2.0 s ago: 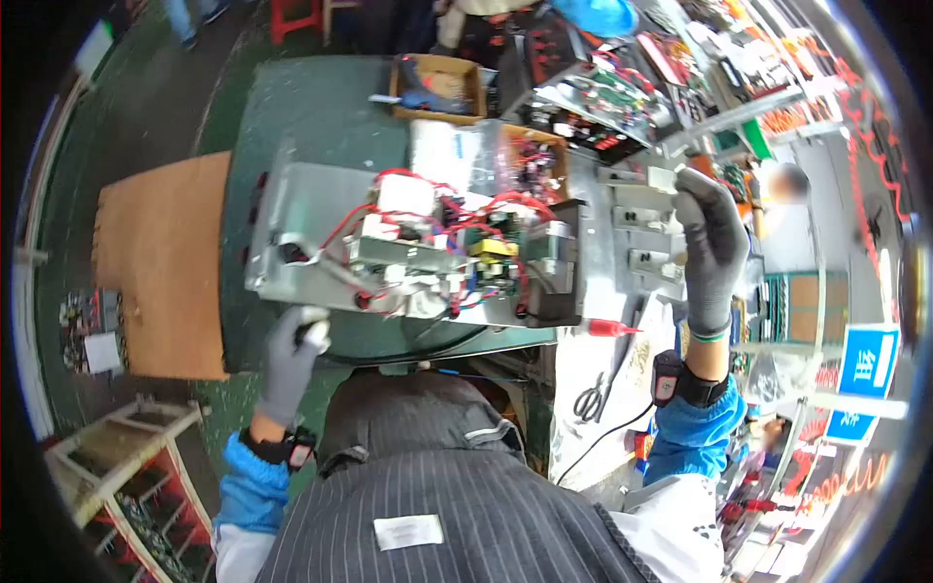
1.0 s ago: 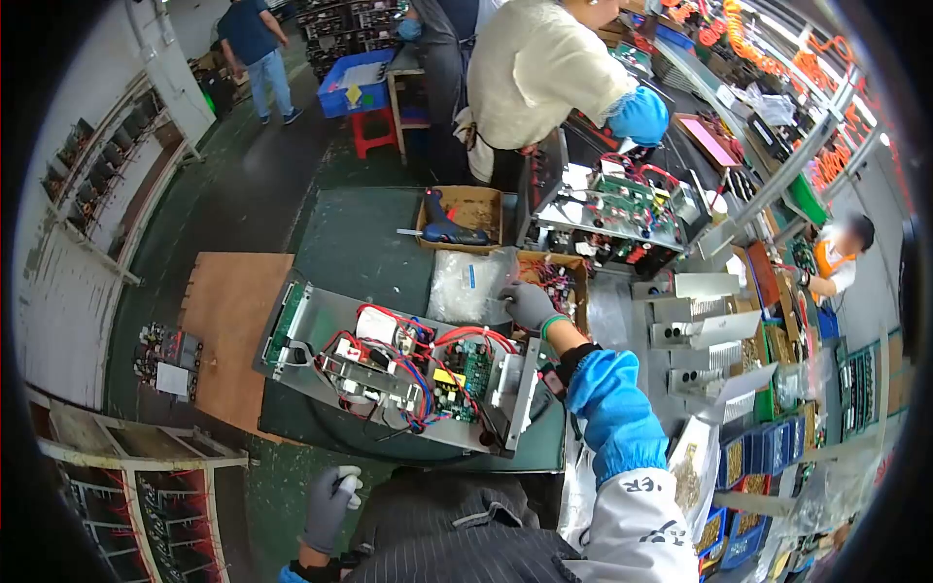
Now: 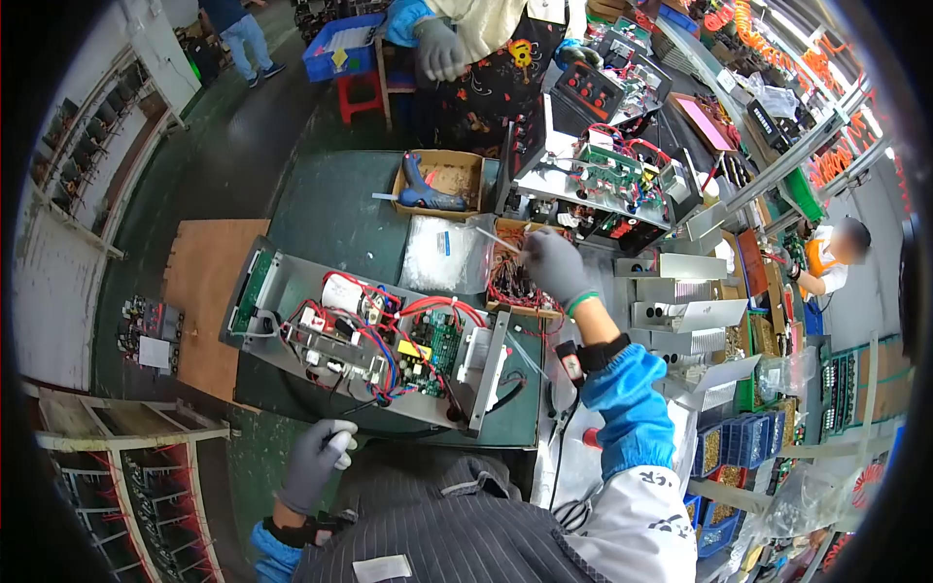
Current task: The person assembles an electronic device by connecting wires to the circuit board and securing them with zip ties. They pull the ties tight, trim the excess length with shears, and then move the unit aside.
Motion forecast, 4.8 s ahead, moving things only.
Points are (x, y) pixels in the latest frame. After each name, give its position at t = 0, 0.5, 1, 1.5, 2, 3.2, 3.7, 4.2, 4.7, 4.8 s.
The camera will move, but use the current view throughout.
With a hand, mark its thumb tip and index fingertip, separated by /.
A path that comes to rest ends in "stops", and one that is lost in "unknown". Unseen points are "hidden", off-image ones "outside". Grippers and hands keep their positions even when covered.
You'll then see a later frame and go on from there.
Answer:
white zip tie: (499, 240) (361, 458) (328, 426) (323, 434) (349, 402) (314, 388) (313, 391) hidden hidden hidden
left hand: (342, 436)/(350, 430) (328, 434)/(347, 430) (301, 431)/(314, 430) (305, 438)/(318, 431) (296, 384)/(302, 362) (306, 382)/(316, 369) (301, 381)/(317, 367) (304, 381)/(313, 369) (309, 373)/(314, 370) (309, 372)/(311, 370)
right hand: (525, 254)/(531, 250) (394, 481)/(399, 472) (341, 456)/(353, 435) (307, 445)/(308, 437) (345, 422)/(349, 417) (313, 395)/(308, 395) (316, 402)/(330, 373) (464, 485)/(473, 453) (529, 351)/(525, 341) (529, 348)/(526, 345)

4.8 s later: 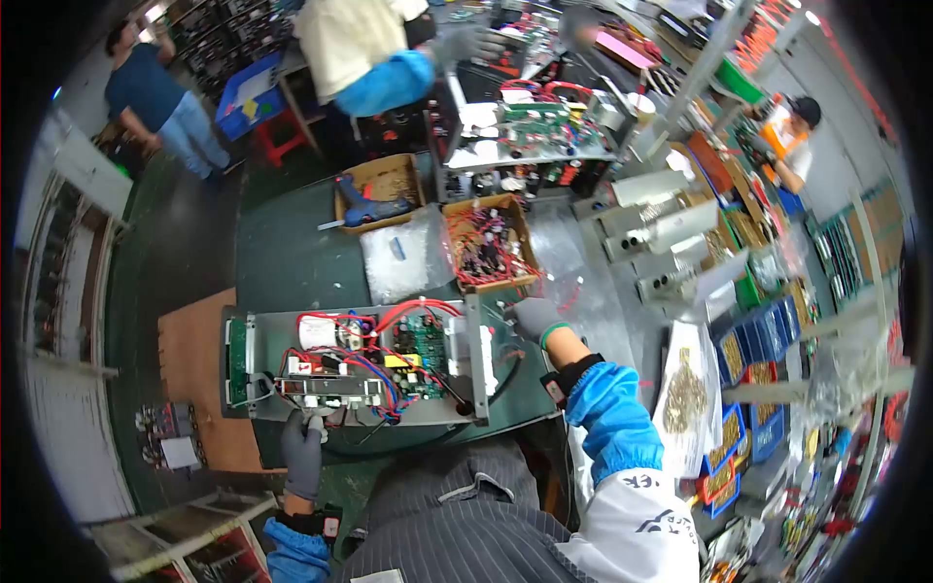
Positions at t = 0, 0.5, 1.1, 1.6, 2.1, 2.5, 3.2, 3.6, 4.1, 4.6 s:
white zip tie: hidden hidden hidden (419, 213) (411, 243) (334, 467) (339, 433) (336, 463) stops
right hand: (517, 319)/(512, 317) (435, 254)/(424, 252) (417, 247)/(413, 248) (436, 212)/(434, 207) (408, 268)/(406, 275) (348, 492)/(353, 486) (335, 445)/(344, 432) (328, 438)/(330, 432) (331, 433)/(327, 435) (324, 439)/(323, 437)

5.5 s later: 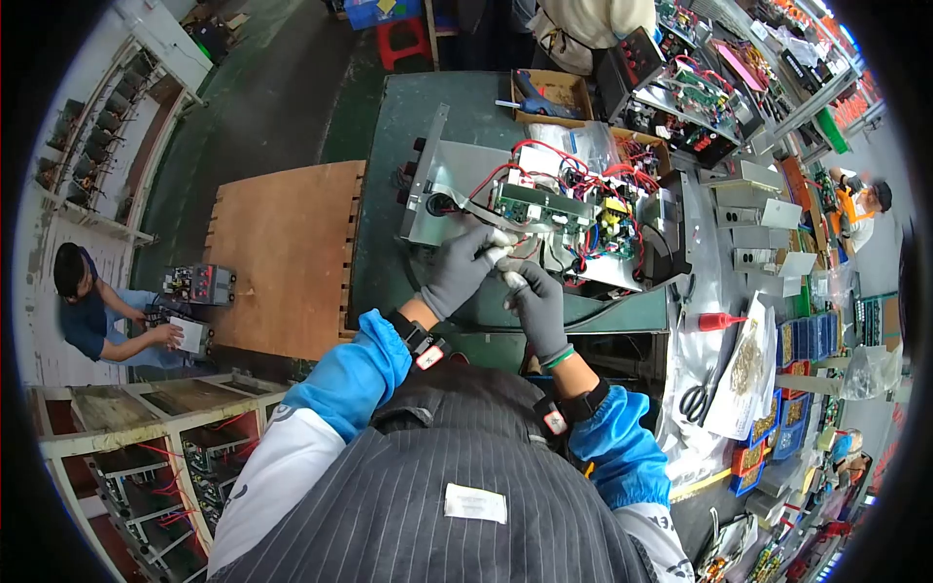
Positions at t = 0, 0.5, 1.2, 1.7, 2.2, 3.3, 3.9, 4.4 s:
left hand: (499, 249)/(502, 242) (497, 250)/(499, 242) (494, 257)/(504, 248) (506, 247)/(499, 243) (508, 250)/(503, 244) (499, 285)/(501, 281) (501, 258)/(507, 242) (513, 253)/(507, 245)
right hand: (510, 276)/(501, 267) (499, 266)/(498, 272) (509, 262)/(508, 273) (509, 260)/(508, 266) (509, 257)/(519, 252) (504, 277)/(511, 254) (517, 280)/(515, 266) (730, 170)/(731, 156)

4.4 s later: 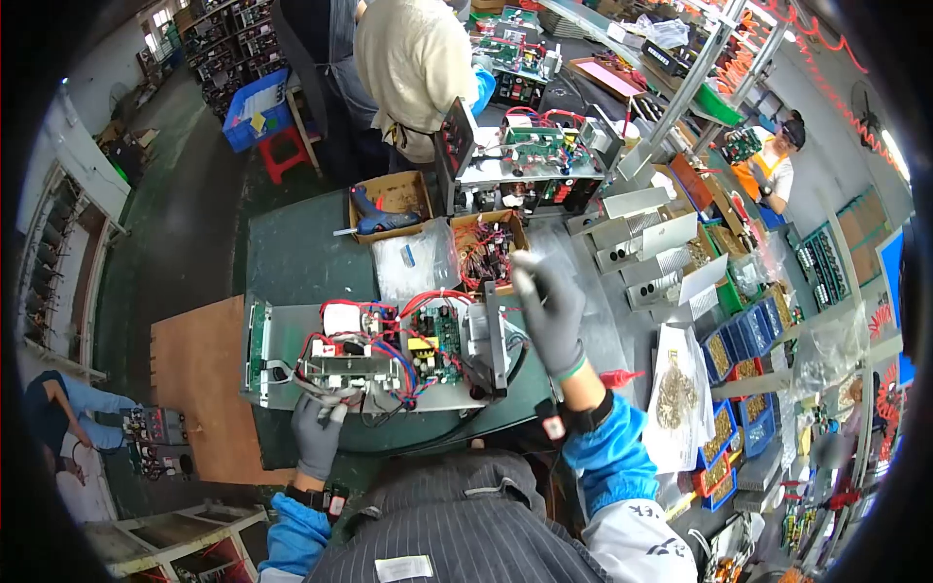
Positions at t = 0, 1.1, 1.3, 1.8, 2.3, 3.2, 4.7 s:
left hand: (342, 408)/(336, 403) (333, 411)/(317, 409) (336, 411)/(320, 409) (299, 437)/(288, 418) (355, 441)/(376, 443) (418, 370)/(419, 356) (435, 340)/(432, 329)
right hand: (522, 275)/(520, 257) (438, 258)/(438, 254) (462, 241)/(464, 239) (473, 355)/(476, 348) (456, 390)/(444, 358) (493, 175)/(488, 185) (570, 179)/(560, 184)

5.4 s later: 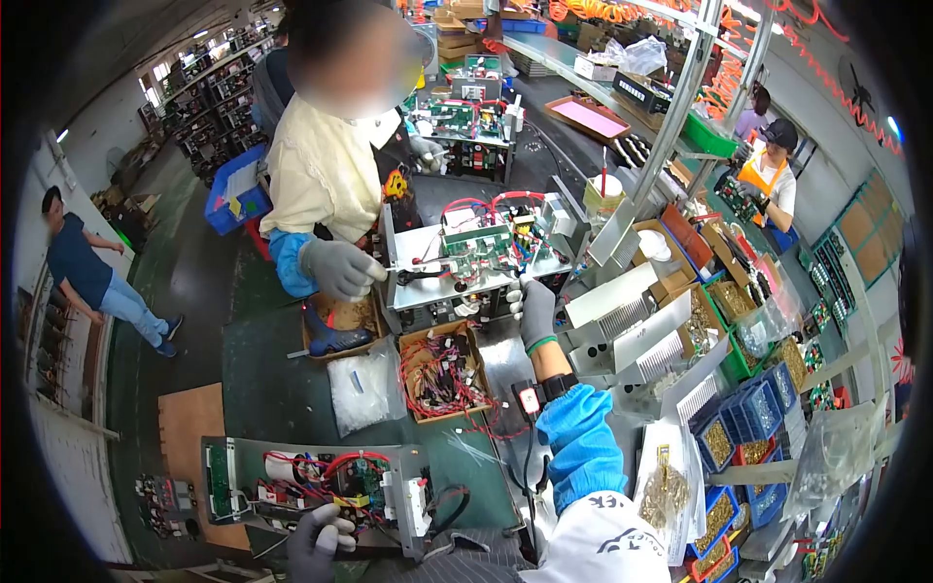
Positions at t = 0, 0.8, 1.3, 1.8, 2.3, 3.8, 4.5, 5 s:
white zip tie: hidden (482, 188) (499, 186) hidden hidden (332, 572) (309, 513) (341, 516)
left hand: (328, 526)/(337, 508) (322, 509)/(328, 494) (329, 513)/(332, 497) (338, 544)/(347, 530) (328, 550)/(331, 532) outside (313, 493)/(306, 480) (319, 512)/(323, 500)
right hand: (526, 277)/(515, 286) (502, 219)/(497, 220) (509, 203)/(507, 217) (515, 202)/(513, 216) (519, 197)/(521, 208) outside/(337, 580) (320, 527)/(316, 519) (363, 504)/(359, 500)

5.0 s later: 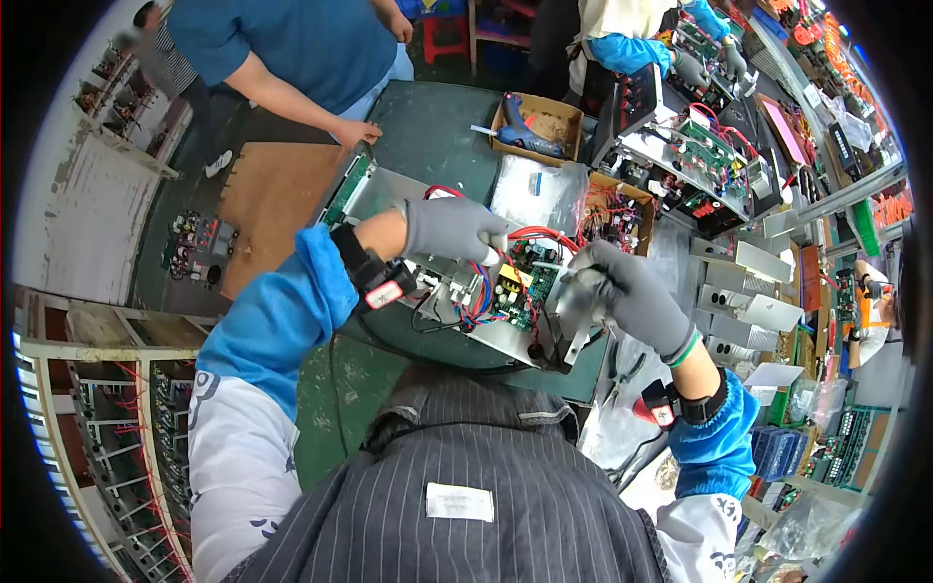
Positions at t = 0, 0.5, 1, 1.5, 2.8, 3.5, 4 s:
white zip tie: (571, 273) (574, 295) (502, 327) hidden (493, 368) hidden hidden
left hand: (485, 272)/(492, 263) (528, 331)/(530, 330) (504, 346)/(513, 344) (497, 332)/(508, 331) (479, 369)/(472, 362) (479, 345)/(484, 357) (495, 346)/(496, 360)
right hand: (587, 275)/(580, 270) (607, 302)/(603, 289) (536, 318)/(531, 321) (531, 328)/(524, 329) (507, 380)/(502, 363) (519, 310)/(509, 301) (556, 314)/(552, 306)

